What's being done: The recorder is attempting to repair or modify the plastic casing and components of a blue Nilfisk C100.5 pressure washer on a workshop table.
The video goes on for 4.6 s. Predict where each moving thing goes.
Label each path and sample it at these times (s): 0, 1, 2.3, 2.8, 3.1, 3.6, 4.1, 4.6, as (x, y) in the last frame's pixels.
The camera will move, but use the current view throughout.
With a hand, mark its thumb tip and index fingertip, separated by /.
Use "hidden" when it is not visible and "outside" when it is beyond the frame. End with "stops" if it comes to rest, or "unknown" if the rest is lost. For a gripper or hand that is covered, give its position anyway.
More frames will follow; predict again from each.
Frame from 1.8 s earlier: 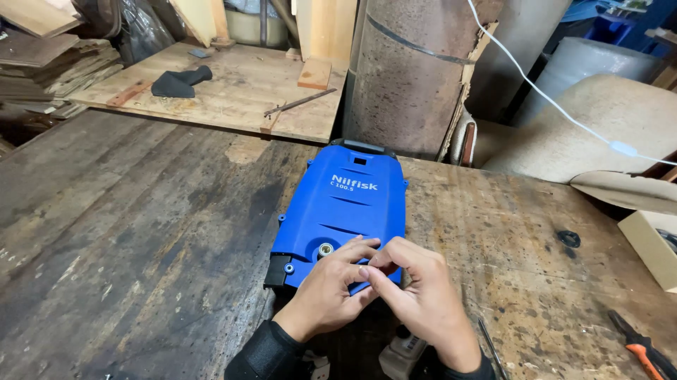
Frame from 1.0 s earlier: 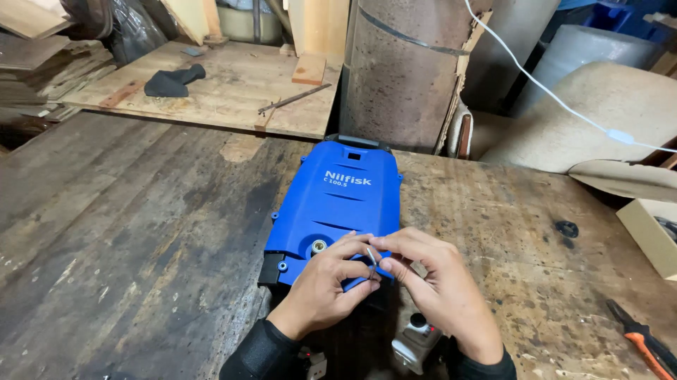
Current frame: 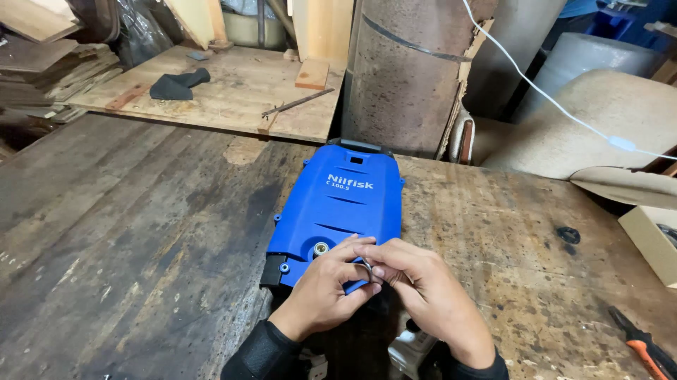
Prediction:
small metal hex key: (365, 267) (376, 275) (376, 282) (373, 274) (372, 269) (369, 262) (374, 263) (383, 264)
right hand: (383, 275)/(361, 250) (386, 278)/(388, 270) (380, 289)/(371, 276) (364, 268)/(364, 255) (366, 263)/(363, 251) (375, 267)/(365, 249) (374, 264)/(382, 258) (368, 262)/(394, 270)

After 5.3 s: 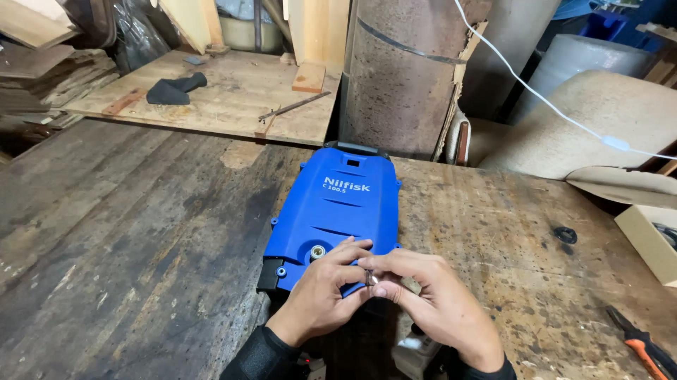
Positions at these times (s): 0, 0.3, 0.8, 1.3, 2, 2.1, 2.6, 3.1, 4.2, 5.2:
left hand: (374, 292)/(371, 282) (377, 288)/(367, 285) (368, 291)/(376, 268) (372, 293)/(376, 282) (374, 297)/(370, 290) (373, 293)/(368, 288) (373, 292)/(369, 289) (368, 291)/(376, 283) (374, 297)/(374, 288) (370, 290)/(380, 274)
right hand: (376, 287)/(369, 264) (374, 283)/(368, 262) (354, 272)/(370, 267) (375, 254)/(389, 270) (382, 281)/(372, 250) (380, 279)/(370, 254) (379, 275)/(382, 267) (365, 279)/(387, 290) (367, 298)/(370, 276) (363, 259)/(382, 274)

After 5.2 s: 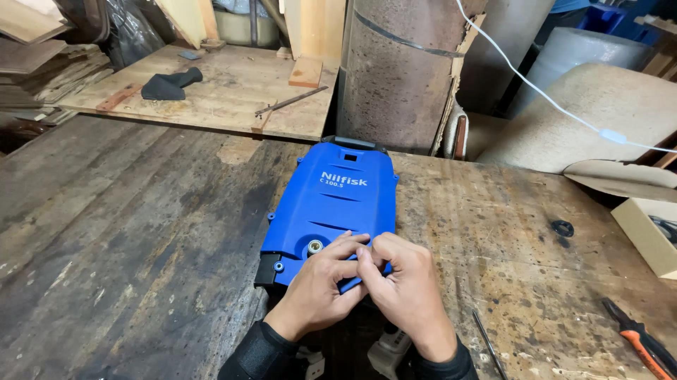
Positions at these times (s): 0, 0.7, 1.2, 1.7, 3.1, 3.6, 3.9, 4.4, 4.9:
small metal hex key: hidden (372, 253) (375, 265) (380, 266) (366, 278) (367, 279) (367, 283) (354, 275) (359, 271)
left hand: (368, 282)/(377, 267) (372, 287)/(368, 279) (370, 288)/(370, 281) (370, 285)/(375, 267) (369, 290)/(368, 283) (370, 291)/(376, 271) stops
right hand: (360, 252)/(379, 266) (371, 261)/(366, 243) (372, 271)/(382, 263) (360, 260)/(380, 271) (370, 286)/(364, 268) (390, 286)/(350, 270) (374, 286)/(360, 278) (361, 279)/(366, 272) (366, 257)/(385, 268)

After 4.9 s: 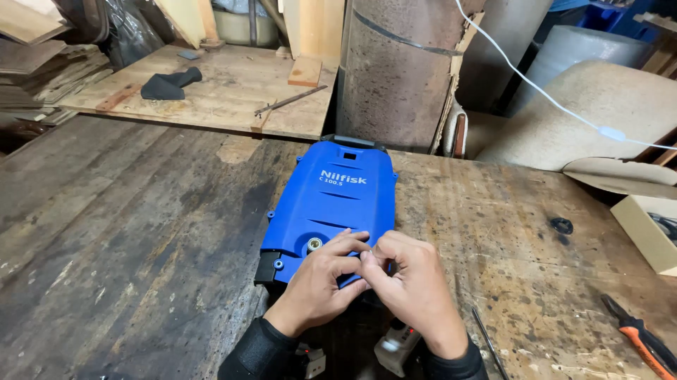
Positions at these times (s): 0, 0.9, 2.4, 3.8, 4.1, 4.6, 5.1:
small metal hex key: (360, 268) (368, 261) (375, 281) hidden (369, 256) (366, 263) (368, 265)
left hand: (367, 285)/(372, 271) (369, 285)/(365, 277) (365, 286)/(368, 280) (369, 288)/(367, 279) (368, 287)/(365, 278) stops
right hand: (367, 255)/(385, 266) (364, 271)/(370, 256) (377, 286)/(369, 273) (378, 246)/(386, 263) (379, 242)/(390, 260) (371, 269)/(360, 253) (372, 264)/(370, 255)

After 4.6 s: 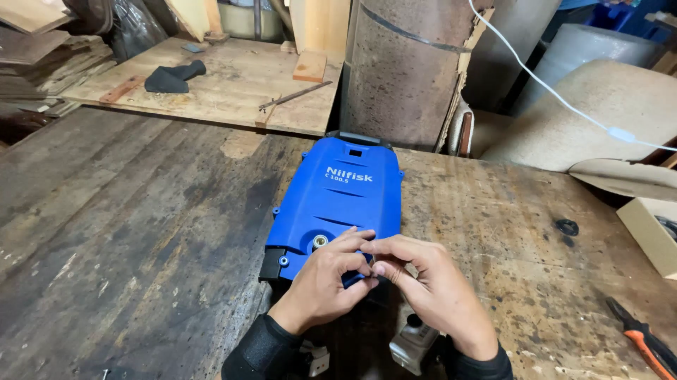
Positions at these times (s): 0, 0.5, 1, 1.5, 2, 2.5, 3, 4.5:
small metal hex key: (372, 260) (374, 262) (372, 268) (375, 264) (379, 260) (402, 242) (415, 233) (405, 261)
left hand: (373, 283)/(366, 277) (372, 284)/(367, 277) (368, 279)/(366, 271) (369, 278)/(362, 271) (371, 281)/(369, 271) (375, 286)/(372, 275) (222, 301)/(220, 292) (201, 280)/(212, 247)
right hand: (377, 266)/(367, 250) (378, 261)/(376, 252) (373, 257)/(384, 252) (370, 255)/(388, 258) (368, 260)/(394, 268) (378, 252)/(389, 264) (411, 221)/(425, 234) (410, 240)/(428, 254)

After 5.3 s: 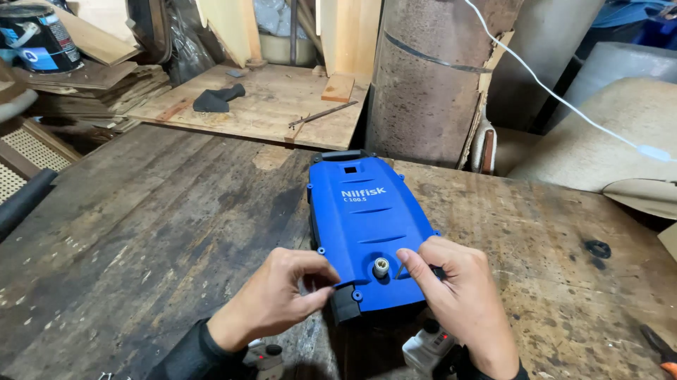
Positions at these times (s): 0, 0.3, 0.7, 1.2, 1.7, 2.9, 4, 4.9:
small metal hex key: (401, 269) (379, 283) (374, 284) (374, 284) (369, 283) (368, 283) (362, 270) (377, 277)
left hand: (325, 294)/(333, 285) (353, 298)/(359, 290) (357, 297)/(360, 291) (358, 306)/(355, 298) (360, 299)/(360, 284) (366, 297)/(363, 290) (363, 304)/(368, 294) (362, 309)/(362, 303)
right hand: (403, 252)/(425, 268) (383, 265)/(399, 274) (377, 268)/(395, 276) (377, 268)/(398, 278) (374, 270)/(388, 277) (384, 284)/(374, 274) (363, 267)/(357, 254) (379, 284)/(371, 266)

